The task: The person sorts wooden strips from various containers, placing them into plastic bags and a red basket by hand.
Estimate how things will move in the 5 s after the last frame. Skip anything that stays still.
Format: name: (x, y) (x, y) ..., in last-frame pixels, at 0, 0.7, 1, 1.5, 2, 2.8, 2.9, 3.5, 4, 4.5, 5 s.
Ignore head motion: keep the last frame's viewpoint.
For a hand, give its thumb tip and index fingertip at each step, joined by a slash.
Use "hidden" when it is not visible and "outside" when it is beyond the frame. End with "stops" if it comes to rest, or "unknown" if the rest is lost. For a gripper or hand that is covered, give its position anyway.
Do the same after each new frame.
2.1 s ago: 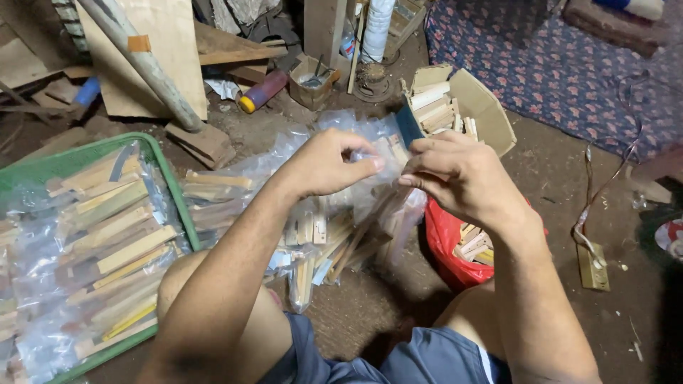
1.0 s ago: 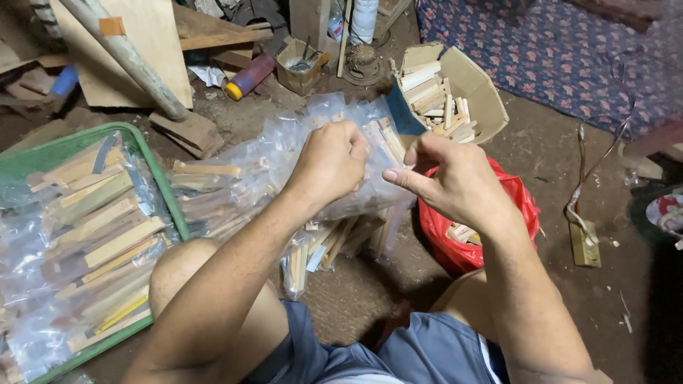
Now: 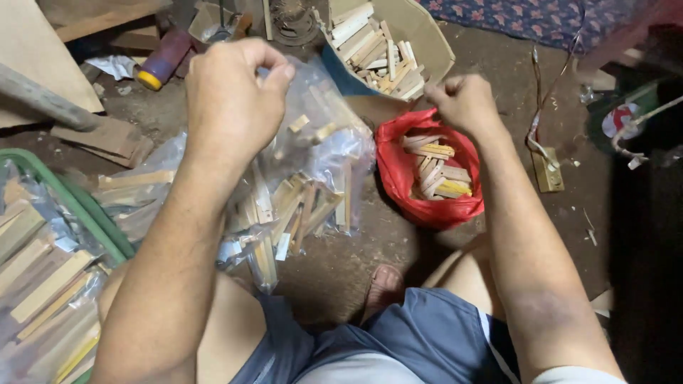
clear plastic bag of wooden strips: (304, 119) (296, 127) (288, 123) (286, 138) (290, 153) (302, 153) (292, 149) (309, 123) (308, 127) (307, 160) (300, 154)
pale wooden strip: hidden hidden hidden (358, 85) (302, 121) hidden hidden hidden hidden hidden hidden
pale wooden strip: hidden hidden hidden hidden hidden hidden hidden hidden (439, 84) (329, 142) hidden
left hand: (277, 72)/(280, 76) (267, 83)/(264, 84) (258, 85)/(257, 89) (267, 89)/(271, 96) (287, 104)/(297, 107) (290, 112)/(297, 109) (278, 109)/(283, 113) (288, 74)/(293, 78) (300, 82)/(303, 83) (316, 107)/(318, 82) (302, 110)/(303, 85)
right hand: (432, 91)/(438, 104) (419, 200)/(425, 202) (427, 192)/(420, 188) (423, 102)/(420, 87) (323, 120)/(317, 112) (327, 122)/(336, 120) (384, 71)/(399, 86) (419, 205)/(422, 202) (481, 102)/(471, 94) (343, 147)/(345, 134) (312, 132)/(338, 143)

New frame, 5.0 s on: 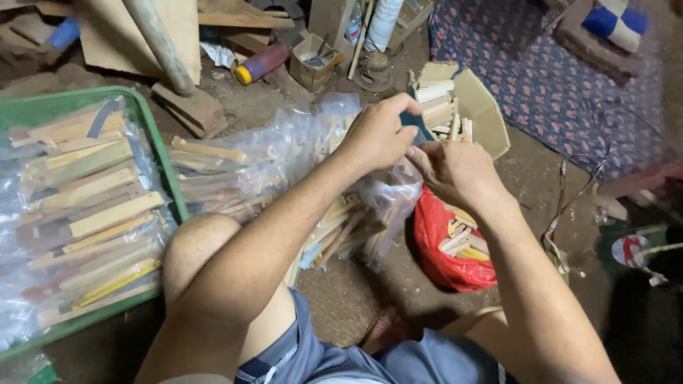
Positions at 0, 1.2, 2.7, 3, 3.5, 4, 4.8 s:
clear plastic bag of wooden strips: (393, 169) (377, 135) (385, 133) (388, 131) (383, 140) (385, 135) (394, 129)
left hand: (411, 134)/(418, 116) (371, 99)/(374, 94) (376, 95)/(380, 100) (380, 95)/(381, 101) (391, 99)/(395, 101) (387, 100)/(391, 100) (388, 99)/(390, 96)
right hand: (413, 154)/(423, 171) (437, 98)/(449, 106) (440, 123)/(449, 114) (446, 122)/(443, 110) (397, 131)/(391, 123) (404, 114)/(403, 115) (431, 162)/(451, 156)

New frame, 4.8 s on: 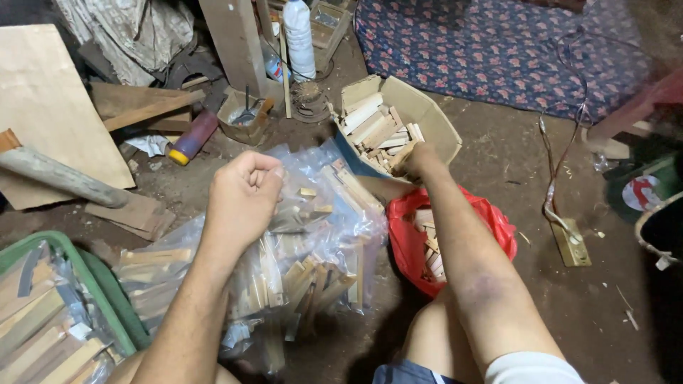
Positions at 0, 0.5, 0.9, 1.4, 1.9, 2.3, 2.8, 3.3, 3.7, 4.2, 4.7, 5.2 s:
clear plastic bag of wooden strips: (297, 203) (292, 202) (288, 206) (294, 223) (287, 224) (294, 211) (315, 135) (350, 135) (367, 154) (376, 155) (412, 134) (388, 175)
wooden strip with holes: hidden (401, 155) (411, 85) (306, 206) hidden hidden hidden hidden hidden hidden hidden hidden
left hand: (276, 176)/(280, 170) (268, 175)/(273, 169) (267, 175)/(272, 169) (282, 187)/(288, 182) (266, 183)/(271, 173) (302, 236)/(263, 168) (317, 232)/(309, 214) (307, 230)/(304, 192) (294, 218)/(315, 200) (303, 214)/(314, 201) (329, 235)/(337, 200) (346, 249)/(340, 227)
right hand: (389, 180)/(410, 165) (403, 167)/(417, 161) (425, 116)/(423, 114) (321, 214)/(324, 201) (299, 258)/(283, 207) (319, 194)/(325, 194) (314, 200)/(339, 202) (347, 163)/(348, 155) (381, 148)/(381, 140) (359, 172)/(373, 139) (428, 129)/(419, 129) (447, 125)/(430, 107)

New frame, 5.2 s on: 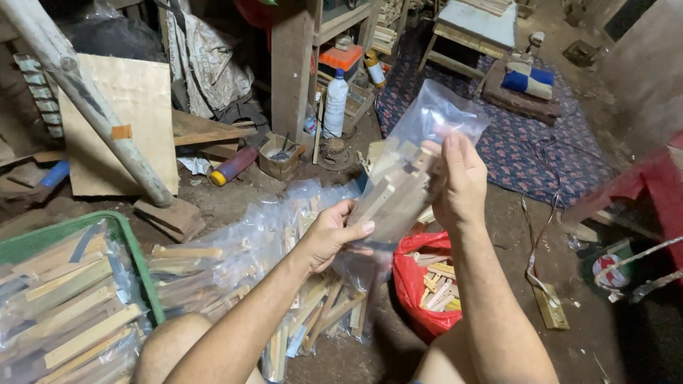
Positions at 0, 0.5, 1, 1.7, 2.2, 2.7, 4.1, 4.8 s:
clear plastic bag of wooden strips: (411, 171) (391, 204) (375, 206) (356, 218) (311, 186) (332, 186) (327, 175) (413, 170)
left hand: (374, 224)/(369, 213) (373, 239)/(363, 227) (356, 237)/(353, 226) (362, 210)/(358, 198) (341, 195)/(324, 173) (354, 200)/(341, 183) (346, 188)/(339, 178) (368, 240)/(365, 214)
right hand: (452, 137)/(441, 129) (442, 142)/(440, 142) (420, 162)/(415, 162) (393, 173)/(382, 178) (344, 237)/(351, 229) (344, 240)/(350, 238) (356, 246)/(351, 241) (386, 216)/(390, 216)

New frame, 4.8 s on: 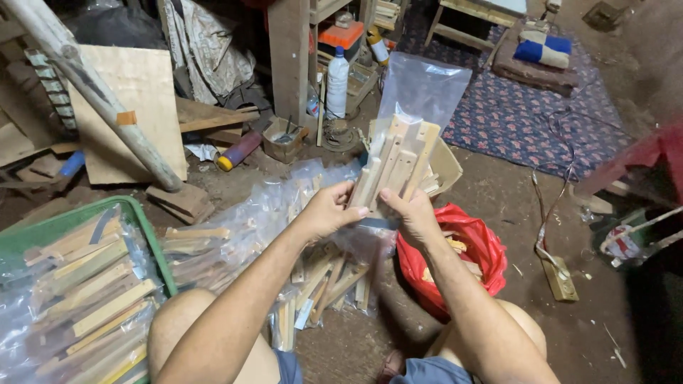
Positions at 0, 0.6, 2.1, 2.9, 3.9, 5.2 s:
clear plastic bag of wooden strips: (408, 144) (412, 162) (331, 222) (246, 154) (344, 141) (334, 133)
left hand: (366, 212)/(363, 188) (364, 201)/(359, 195) (325, 165)/(333, 168) (261, 168)/(250, 153) (369, 145)/(357, 136) (370, 185)/(360, 160)
right hand: (383, 190)/(388, 190) (388, 188)/(401, 167) (341, 199)/(342, 209) (294, 216)/(295, 207) (397, 207)/(386, 197) (409, 190)/(399, 188)

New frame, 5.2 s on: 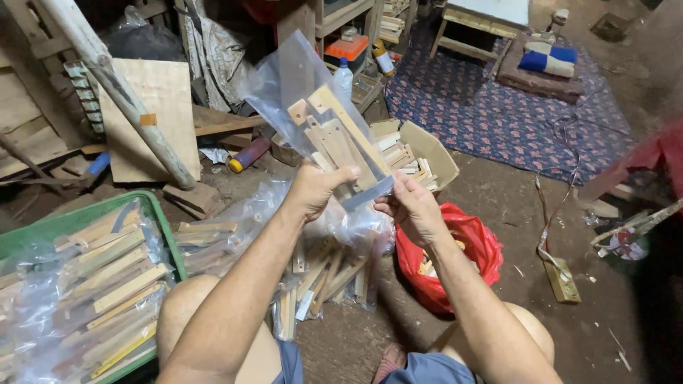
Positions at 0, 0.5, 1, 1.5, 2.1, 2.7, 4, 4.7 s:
clear plastic bag of wooden strips: (326, 128) (322, 130) (291, 164) (93, 215) (1, 300) outside hidden hidden
clear plastic bag with a few wooden strips: (366, 258) (366, 258) (366, 258) (366, 258) (366, 258) (366, 258) (366, 258) (337, 240)
left hand: (359, 175)/(350, 153) (351, 166)/(344, 150) (265, 133)/(269, 125) outside/(14, 185) outside outside (291, 208)/(288, 198) (319, 208)/(311, 215)
right hand: (397, 182)/(388, 180) (395, 184)/(382, 176) (339, 207)/(330, 210) (189, 221)/(187, 231) (82, 272)/(99, 279) outside/(2, 252) (367, 237)/(374, 230) (341, 239)/(348, 240)

